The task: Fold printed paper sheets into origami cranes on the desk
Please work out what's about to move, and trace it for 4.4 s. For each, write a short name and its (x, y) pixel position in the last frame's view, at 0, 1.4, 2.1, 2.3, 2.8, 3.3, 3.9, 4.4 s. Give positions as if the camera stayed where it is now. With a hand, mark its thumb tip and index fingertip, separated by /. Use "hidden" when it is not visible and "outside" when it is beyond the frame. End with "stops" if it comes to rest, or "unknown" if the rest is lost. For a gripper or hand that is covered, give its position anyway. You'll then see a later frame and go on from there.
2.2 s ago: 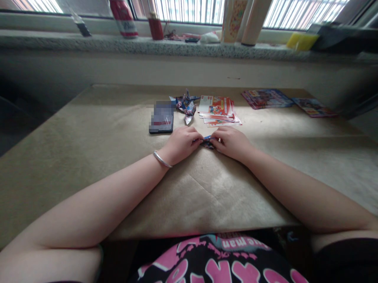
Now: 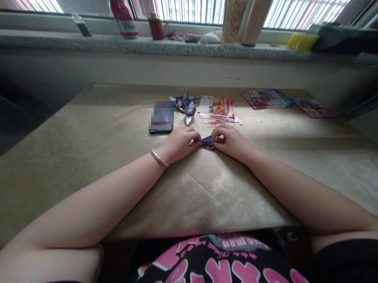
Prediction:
right hand: (212, 142)/(213, 141) (212, 143)/(210, 142) (214, 142)/(215, 143) (214, 141)/(215, 144) (209, 144)/(209, 143) (217, 143)/(217, 144) (222, 144)/(217, 142) (221, 144)/(220, 144)

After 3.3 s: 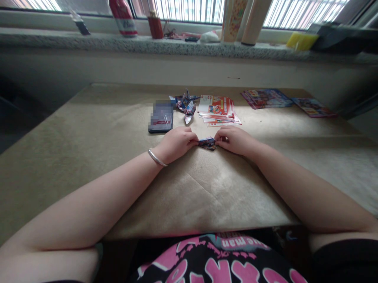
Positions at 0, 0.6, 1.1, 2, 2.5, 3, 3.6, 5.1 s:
left hand: (196, 143)/(196, 144) (196, 143)/(197, 144) (195, 143)/(196, 144) (201, 144)/(203, 136) (200, 139)/(203, 139) (198, 137)/(198, 139) (203, 143)/(201, 142) (200, 141)/(206, 142)
right hand: (216, 143)/(216, 143) (221, 143)/(217, 142) (221, 144)/(220, 144) (216, 140)/(220, 143) (214, 135)/(214, 138) (214, 140)/(211, 140) (211, 143)/(211, 143) (216, 140)/(211, 143)

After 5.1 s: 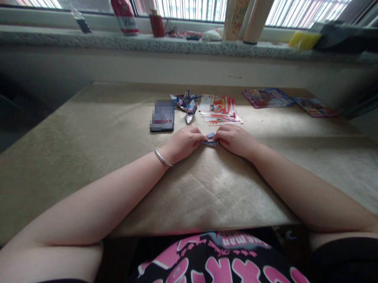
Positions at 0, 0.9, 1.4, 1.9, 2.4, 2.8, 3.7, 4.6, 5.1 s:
partly folded blue printed paper crane: (210, 140) (210, 140) (209, 140) (208, 140) (210, 139) (209, 142) (208, 133) (204, 135) (204, 141)
left hand: (202, 141)/(208, 141) (196, 143)/(201, 145) (193, 142)/(198, 144) (193, 141)/(195, 145) (192, 141)/(194, 145) (196, 141)/(199, 139) (208, 141)/(209, 130) (209, 132)/(204, 133) (206, 127)/(205, 127)
right hand: (219, 139)/(214, 142) (225, 141)/(219, 144) (214, 143)/(211, 138) (213, 144)/(212, 136) (223, 139)/(218, 136) (213, 147)/(208, 139) (211, 135)/(208, 136) (206, 137)/(210, 131) (206, 139)/(206, 134)

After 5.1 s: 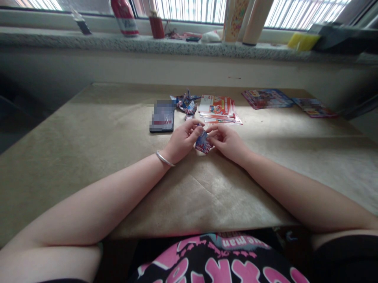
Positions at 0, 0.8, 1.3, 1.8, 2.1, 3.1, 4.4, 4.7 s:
partly folded blue printed paper crane: (204, 142) (210, 135) (208, 139) (205, 142) (205, 142) (209, 139) stops
left hand: (205, 128)/(204, 128) (207, 134)/(203, 124) (208, 136)/(205, 135) (208, 138)/(208, 136) (207, 138)/(209, 137) (203, 137)/(202, 139) (208, 137)/(206, 136) (209, 136)/(206, 136)
right hand: (206, 140)/(206, 134) (212, 134)/(211, 134) (214, 133)/(213, 136) (211, 134)/(211, 136) stops

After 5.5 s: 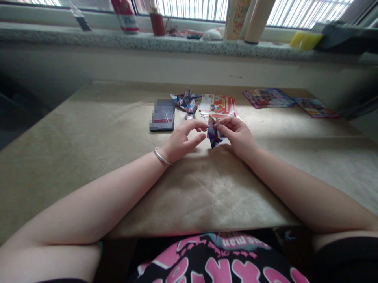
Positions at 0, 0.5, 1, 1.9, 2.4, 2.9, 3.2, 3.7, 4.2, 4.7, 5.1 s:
partly folded blue printed paper crane: (214, 132) (209, 137) (209, 140) (207, 146) (207, 144) (210, 141) (213, 140) (213, 137) (216, 135) (211, 140) (212, 141)
left hand: (207, 135)/(209, 130) (206, 134)/(207, 131) (209, 130)/(205, 130) (206, 138)/(205, 133) (207, 149)/(206, 131) (208, 146)/(209, 144) (207, 151)/(214, 144) (206, 154)/(213, 145) (207, 154)/(215, 142) (210, 152)/(207, 142) (208, 144)/(206, 144)
right hand: (216, 126)/(218, 125) (209, 132)/(213, 129) (209, 131)/(213, 130) (209, 140)/(208, 137) (210, 141)/(208, 134) (211, 139)/(209, 133) (214, 138)/(207, 135) (216, 139)/(214, 135) (217, 139)/(221, 129) (221, 135)/(218, 135) (222, 136)/(217, 136)

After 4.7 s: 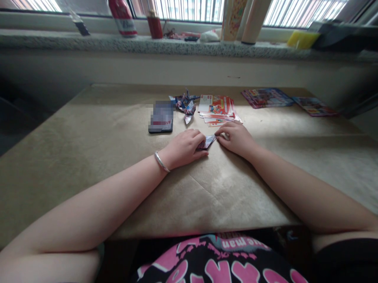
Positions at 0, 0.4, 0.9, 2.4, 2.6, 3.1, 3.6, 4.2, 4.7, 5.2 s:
partly folded blue printed paper crane: (209, 141) (209, 142) (206, 143) (206, 138) (207, 134) (205, 136) (207, 141) stops
left hand: (207, 154)/(204, 144) (205, 145)/(203, 145) (201, 143)/(203, 142) (209, 137)/(208, 129) (208, 135)/(208, 133) (208, 135)/(207, 136) (208, 134)/(207, 131) (206, 134)/(203, 135) (206, 135)/(205, 131) (205, 134)/(205, 135)
right hand: (218, 137)/(215, 136) (219, 138)/(215, 137) (213, 141)/(214, 139) (210, 130)/(209, 132) (211, 130)/(209, 130) (211, 133)/(210, 133) (210, 133)/(212, 133) (210, 136)/(210, 137) stops

